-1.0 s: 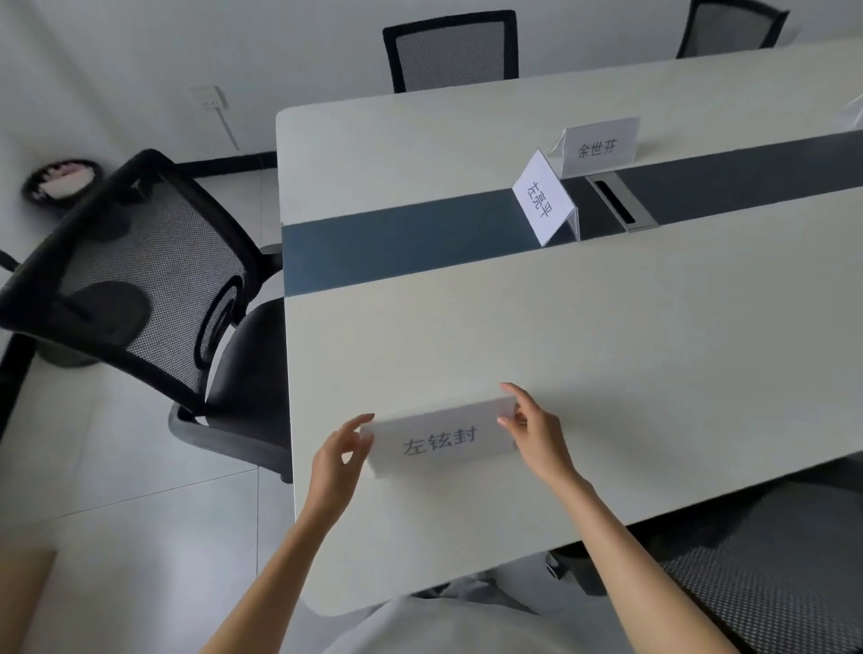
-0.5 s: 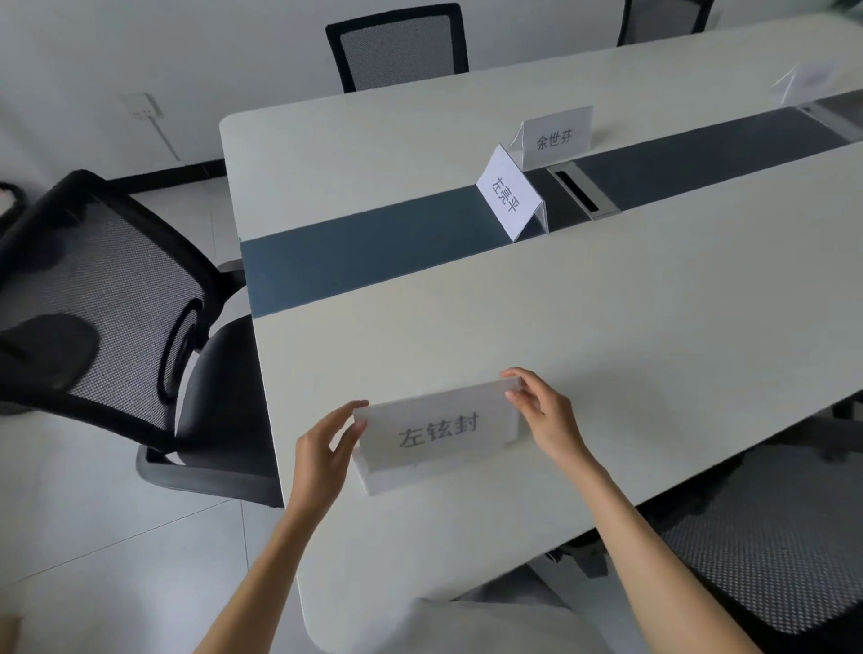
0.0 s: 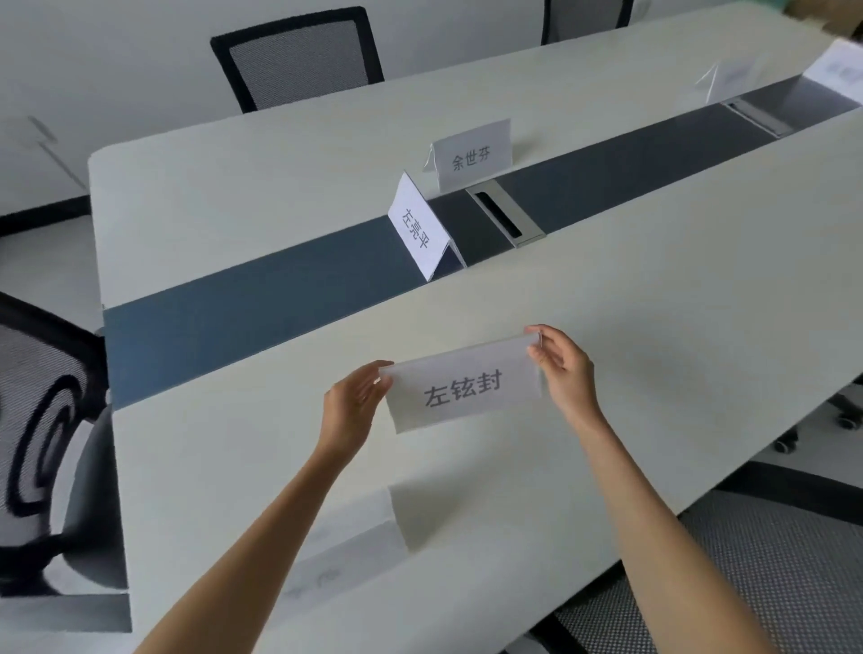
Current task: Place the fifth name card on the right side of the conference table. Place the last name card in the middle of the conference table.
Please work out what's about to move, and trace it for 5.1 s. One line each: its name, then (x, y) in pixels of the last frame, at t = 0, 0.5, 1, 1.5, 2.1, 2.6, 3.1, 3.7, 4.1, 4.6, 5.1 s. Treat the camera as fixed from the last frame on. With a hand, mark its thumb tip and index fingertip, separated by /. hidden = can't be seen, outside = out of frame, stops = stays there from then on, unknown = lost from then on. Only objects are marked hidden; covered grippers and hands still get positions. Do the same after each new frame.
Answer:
white name card reading 左铉封: (462, 386) (494, 370) (504, 347) (540, 269) (547, 253) (552, 246) stops
white name card reading 李杰: (337, 560) (337, 560) (337, 560) (337, 560) (337, 560) (337, 560) (321, 564) outside outside outside outside
left hand: (389, 376)/(396, 371) (436, 363)/(429, 345) (454, 389)/(453, 359) (503, 308)/(501, 286) (515, 297)/(510, 273) (367, 364)/(385, 357) (210, 558)/(233, 527) outside outside outside outside
right hand: (529, 348)/(525, 333) (555, 343)/(554, 328) (570, 365)/(566, 341) (594, 281)/(585, 266) (592, 270)/(592, 245) (470, 404)/(466, 379) (376, 570)/(368, 506) outside outside outside outside

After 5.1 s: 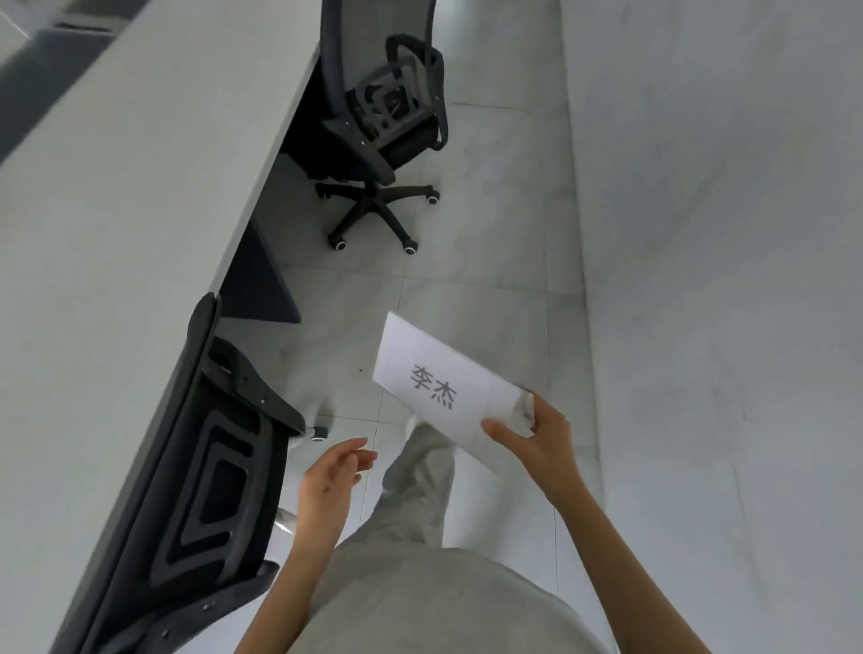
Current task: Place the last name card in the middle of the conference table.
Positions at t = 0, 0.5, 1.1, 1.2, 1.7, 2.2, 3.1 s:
white name card reading 李杰: (442, 388) (452, 172) (260, 22) (231, 21) (154, 39) outside (141, 4)
left hand: (349, 458)/(369, 443) (359, 159)/(371, 146) (266, 138)/(268, 119) (241, 133)/(241, 115) (127, 93)/(120, 98) (120, 31)/(110, 35) (148, 41)/(131, 39)
right hand: (484, 424)/(497, 391) (478, 198)/(490, 195) (297, 44)/(285, 32) (270, 45)/(255, 30) (185, 26)/(175, 31) (166, 3)/outside (197, 15)/(182, 11)

